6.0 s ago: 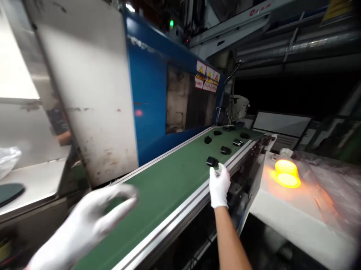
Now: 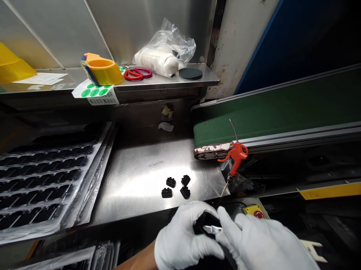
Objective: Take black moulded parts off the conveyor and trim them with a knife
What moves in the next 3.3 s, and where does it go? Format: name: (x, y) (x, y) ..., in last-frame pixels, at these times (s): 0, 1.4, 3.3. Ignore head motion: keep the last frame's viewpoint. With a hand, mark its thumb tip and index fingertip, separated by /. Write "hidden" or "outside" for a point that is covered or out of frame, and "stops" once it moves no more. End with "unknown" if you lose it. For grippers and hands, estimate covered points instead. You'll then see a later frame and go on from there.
black moulded plastic part: (205, 225) outside hidden
left hand: (236, 267)/(222, 234) outside (191, 213)/(189, 212)
right hand: (232, 234)/(221, 214) outside (230, 211)/(224, 205)

